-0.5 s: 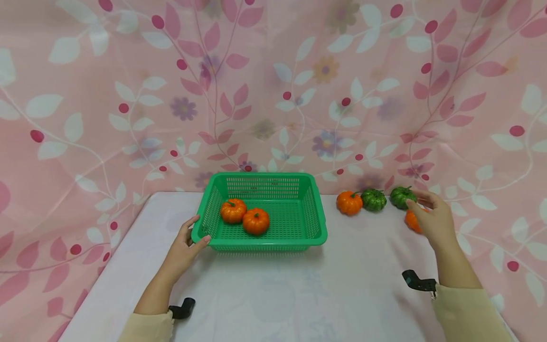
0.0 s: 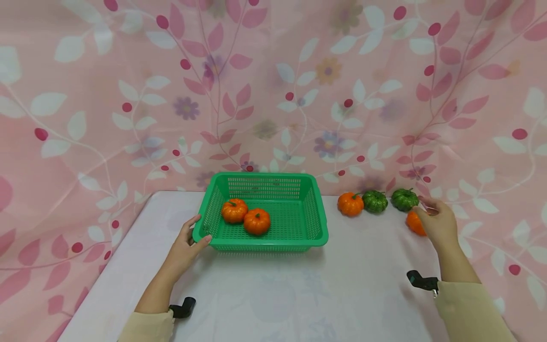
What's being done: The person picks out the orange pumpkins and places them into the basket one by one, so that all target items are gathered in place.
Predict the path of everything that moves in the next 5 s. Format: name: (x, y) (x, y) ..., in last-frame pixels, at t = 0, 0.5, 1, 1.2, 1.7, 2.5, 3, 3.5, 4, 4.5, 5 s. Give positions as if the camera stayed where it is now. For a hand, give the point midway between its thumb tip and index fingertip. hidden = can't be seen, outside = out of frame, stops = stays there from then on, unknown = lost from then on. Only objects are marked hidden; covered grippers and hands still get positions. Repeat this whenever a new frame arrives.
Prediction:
right hand: (418, 202) (420, 206) (423, 208) (425, 210) (429, 213) (425, 215) (423, 217) (420, 216) (419, 214) (419, 212) (417, 207)

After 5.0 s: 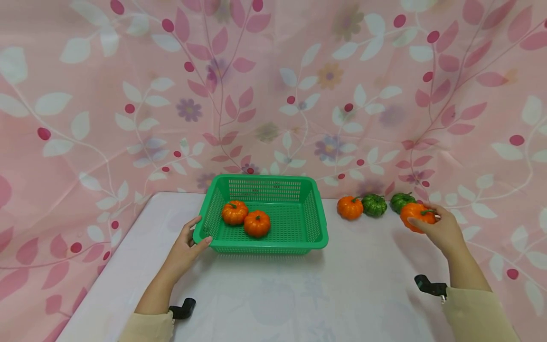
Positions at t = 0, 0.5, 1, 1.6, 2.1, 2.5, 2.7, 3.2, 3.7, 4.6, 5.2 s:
orange toy pumpkin: (416, 218) (410, 212) (400, 206) (379, 199) (360, 195) (346, 190) (340, 187) (322, 183) (305, 182) (286, 188) (281, 196)
right hand: (417, 210) (409, 206) (399, 200) (378, 194) (358, 191) (343, 187) (336, 184) (317, 180) (299, 179) (279, 185) (275, 192)

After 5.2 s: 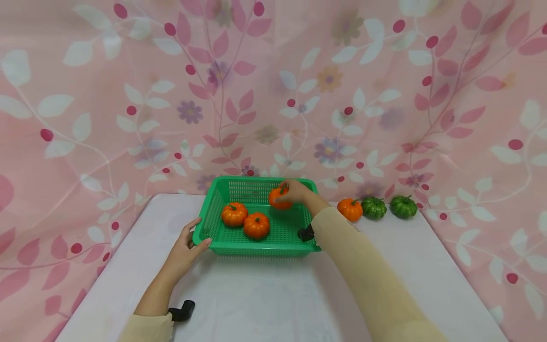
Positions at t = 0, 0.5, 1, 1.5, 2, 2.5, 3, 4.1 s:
orange toy pumpkin: (280, 198) (281, 206) (279, 209) (279, 210) (279, 210) (276, 208) stops
right hand: (275, 194) (275, 200) (274, 204) (277, 203) (280, 205) (276, 204) (275, 203) (275, 194)

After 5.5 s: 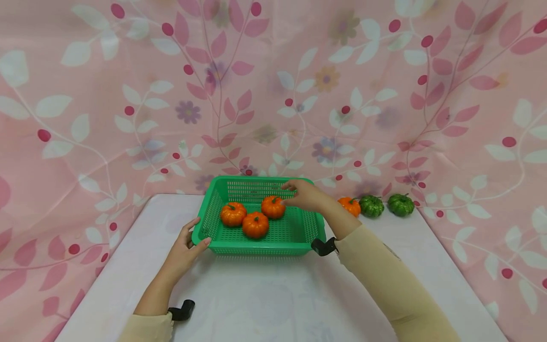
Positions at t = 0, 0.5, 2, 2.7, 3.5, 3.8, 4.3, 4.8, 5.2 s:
right hand: (279, 196) (287, 195) (334, 196) (345, 198) (353, 204) stops

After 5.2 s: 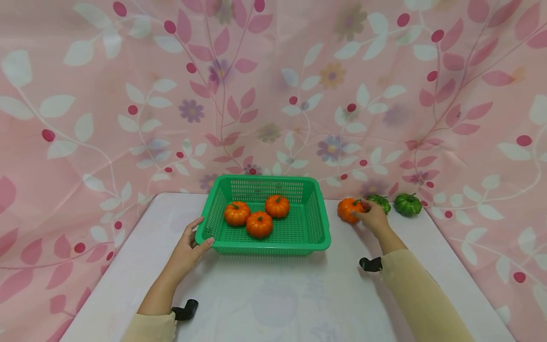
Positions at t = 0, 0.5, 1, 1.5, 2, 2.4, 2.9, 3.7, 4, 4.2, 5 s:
orange toy pumpkin: (350, 211) (350, 211) (349, 211) (353, 212) (358, 211) (362, 209) (370, 206) (362, 200) (354, 199) (343, 200) (313, 204)
right hand: (356, 207) (354, 206) (353, 208) (357, 208) (360, 208) (365, 206) (375, 204) (369, 198) (361, 196) (351, 197) (316, 201)

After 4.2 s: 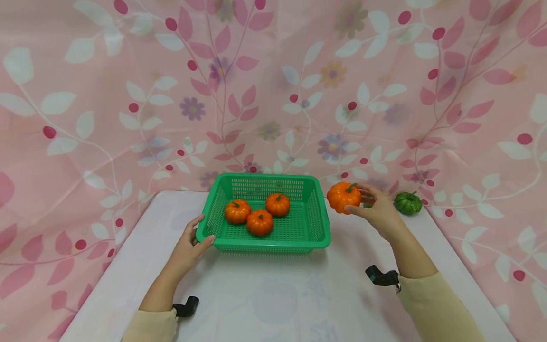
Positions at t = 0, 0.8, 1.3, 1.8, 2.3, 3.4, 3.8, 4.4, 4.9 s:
orange toy pumpkin: (344, 198) (313, 202) (301, 206) (293, 211) (287, 216) (285, 220) stops
right hand: (351, 195) (317, 199) (304, 203) (293, 207) (287, 213) (285, 215) stops

